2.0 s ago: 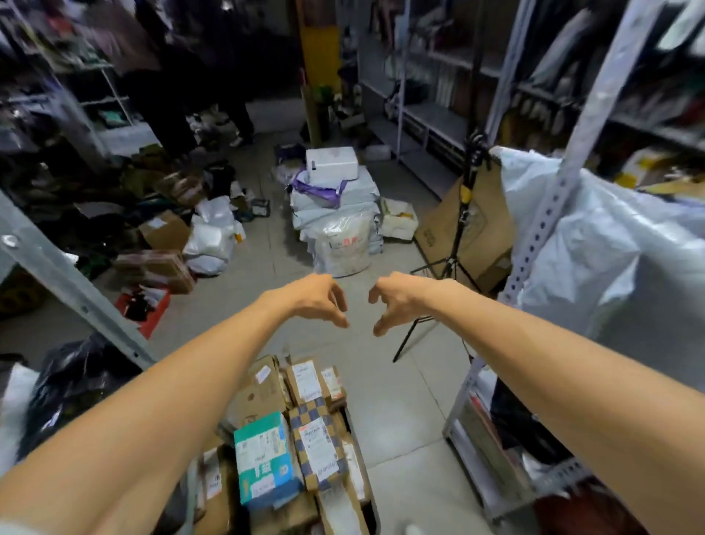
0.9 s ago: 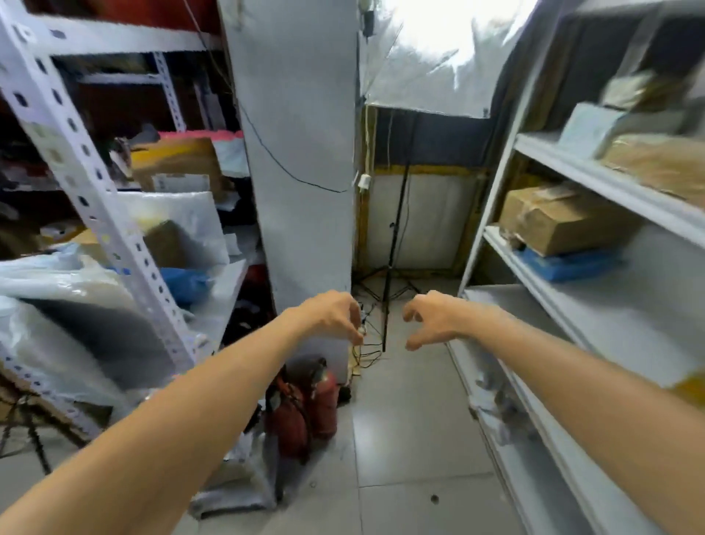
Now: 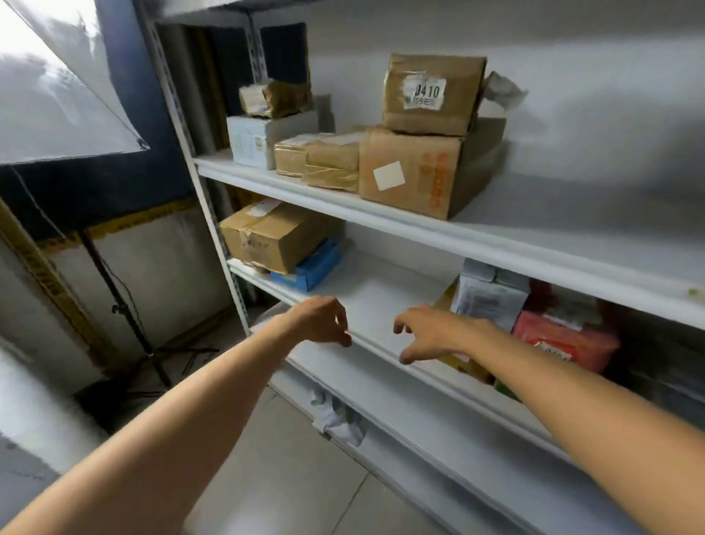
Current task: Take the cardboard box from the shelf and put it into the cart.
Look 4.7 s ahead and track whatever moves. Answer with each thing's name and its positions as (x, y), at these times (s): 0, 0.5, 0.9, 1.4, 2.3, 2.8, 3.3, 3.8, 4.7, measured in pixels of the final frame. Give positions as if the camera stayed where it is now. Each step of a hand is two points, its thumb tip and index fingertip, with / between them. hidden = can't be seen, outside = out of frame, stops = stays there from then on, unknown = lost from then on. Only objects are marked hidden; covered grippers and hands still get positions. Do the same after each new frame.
white printed toast box: (489, 296) (489, 296) (489, 296) (484, 303) (464, 298) (442, 303) (427, 304) (427, 310) (414, 345)
left hand: (351, 344)/(345, 331) (439, 309)/(438, 298) (451, 295)/(451, 279) (484, 270)/(475, 274) (453, 281)/(455, 290) (426, 300)/(436, 291) (420, 346)/(427, 318) (396, 327)/(403, 310) (372, 365)/(379, 306)
right hand: (397, 357)/(393, 327) (489, 337)/(490, 316) (510, 303)/(522, 303) (498, 282)/(511, 288) (470, 290)/(494, 293) (431, 297)/(456, 307) (406, 308)/(438, 330) (437, 325)/(437, 325) (446, 386)/(440, 363)

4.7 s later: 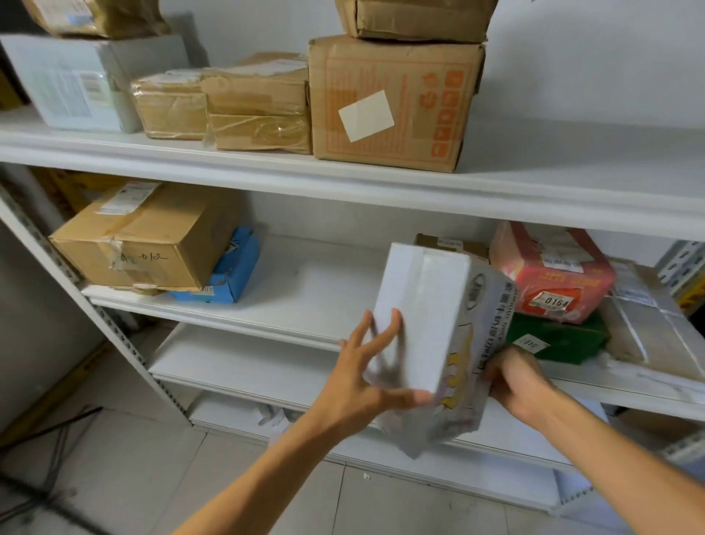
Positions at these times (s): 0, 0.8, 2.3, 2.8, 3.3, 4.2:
white printed toast box: (441, 342) (421, 331) (285, 276) (279, 273) stops
red box with white label: (551, 272) (551, 272) (551, 272) (551, 272) (551, 272) (536, 295)
left hand: (433, 399)/(400, 309) (365, 286)/(379, 338) (256, 280)/(257, 264) (348, 279)/(350, 245) (487, 295)/(479, 271) (551, 278)/(522, 270)
right hand: (488, 377)/(477, 353) (464, 282)/(450, 305) (287, 285)/(292, 260) (370, 286)/(386, 284) (552, 314)/(557, 319) (596, 279)/(605, 285)

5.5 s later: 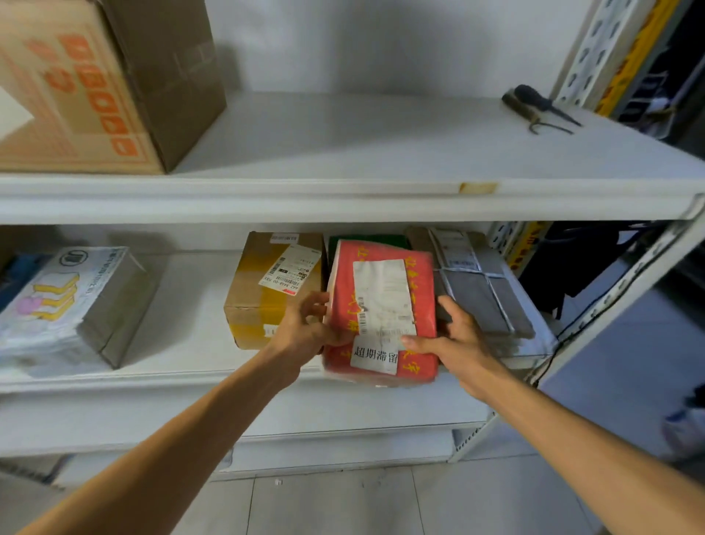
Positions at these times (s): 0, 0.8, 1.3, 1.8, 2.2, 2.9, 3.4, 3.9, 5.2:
red box with white label: (381, 312) outside hidden hidden hidden hidden hidden hidden hidden
left hand: (348, 343)/(338, 306) outside/(506, 517) unknown
right hand: (399, 347)/(422, 305) outside unknown

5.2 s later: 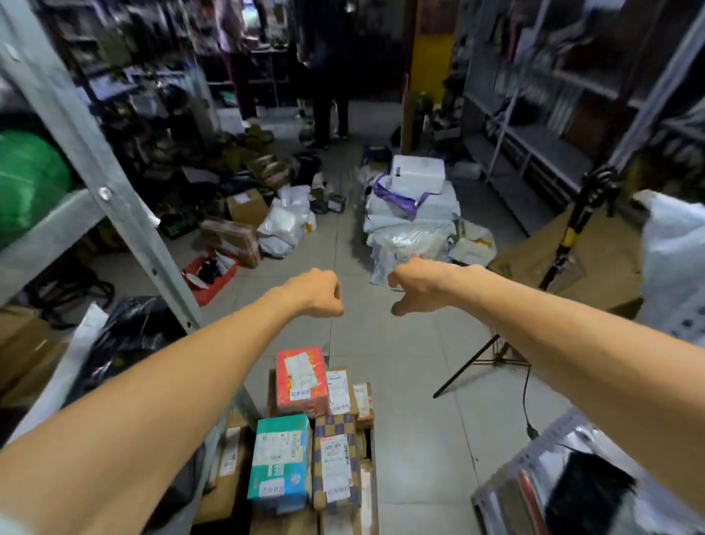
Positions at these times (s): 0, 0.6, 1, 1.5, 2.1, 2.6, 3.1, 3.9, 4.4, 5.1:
left hand: (337, 310)/(334, 308) (451, 354)/(447, 345) (575, 435)/(567, 419) outside unknown
right hand: (390, 310)/(406, 295) (497, 375)/(510, 344) (633, 495)/(653, 472) unknown

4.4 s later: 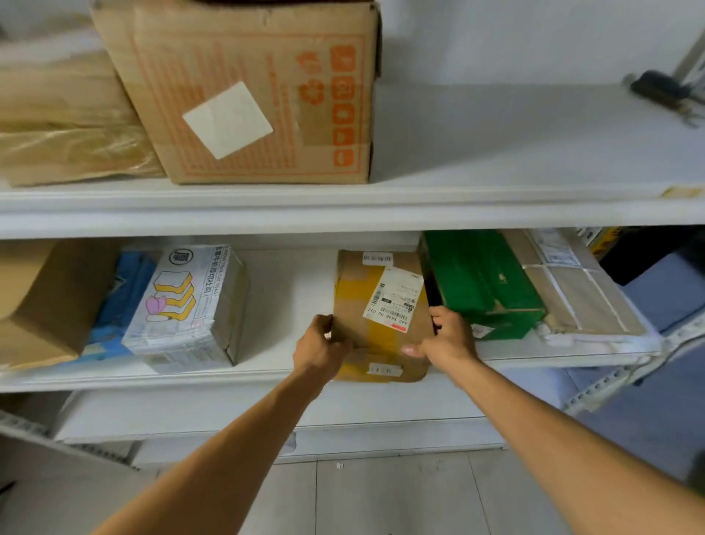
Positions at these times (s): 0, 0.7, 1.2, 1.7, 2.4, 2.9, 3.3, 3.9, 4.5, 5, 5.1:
brown cardboard box with yellow tape: (381, 315) (376, 319) (381, 337) (454, 424) outside hidden hidden hidden hidden hidden hidden
left hand: (343, 342)/(336, 317) (362, 328)/(350, 308) (358, 369)/(349, 316) (420, 459)/(426, 386) outside unknown
right hand: (401, 352)/(418, 318) (388, 333)/(416, 301) (394, 380)/(410, 338) (465, 483)/(501, 415) unknown

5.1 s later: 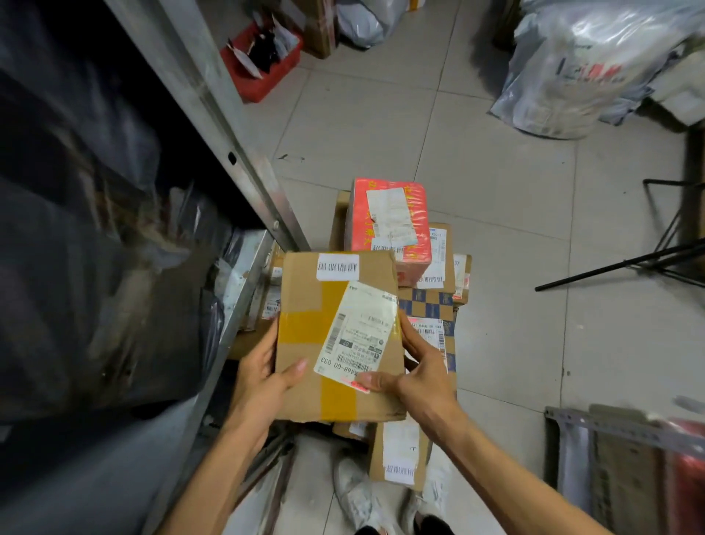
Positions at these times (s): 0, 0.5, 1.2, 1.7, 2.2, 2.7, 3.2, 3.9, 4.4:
brown cardboard box with yellow tape: (339, 335) (358, 339) (431, 346) (469, 341) (490, 345) (478, 352) (454, 342) (443, 340) (455, 341)
left hand: (310, 367)/(285, 310) (322, 372)/(301, 314) (386, 379)/(369, 314) (424, 366)/(414, 309) (447, 370)/(435, 309) (439, 380)/(428, 323) (422, 370)/(400, 318) (405, 359)/(388, 310) (421, 362)/(392, 315)
right hand: (359, 385)/(394, 307) (374, 387)/(410, 312) (450, 390)/(476, 322) (486, 385)/(508, 328) (513, 392)/(529, 336) (497, 392)/(514, 337) (474, 372)/(491, 318) (462, 368)/(485, 316) (469, 367)/(493, 326)

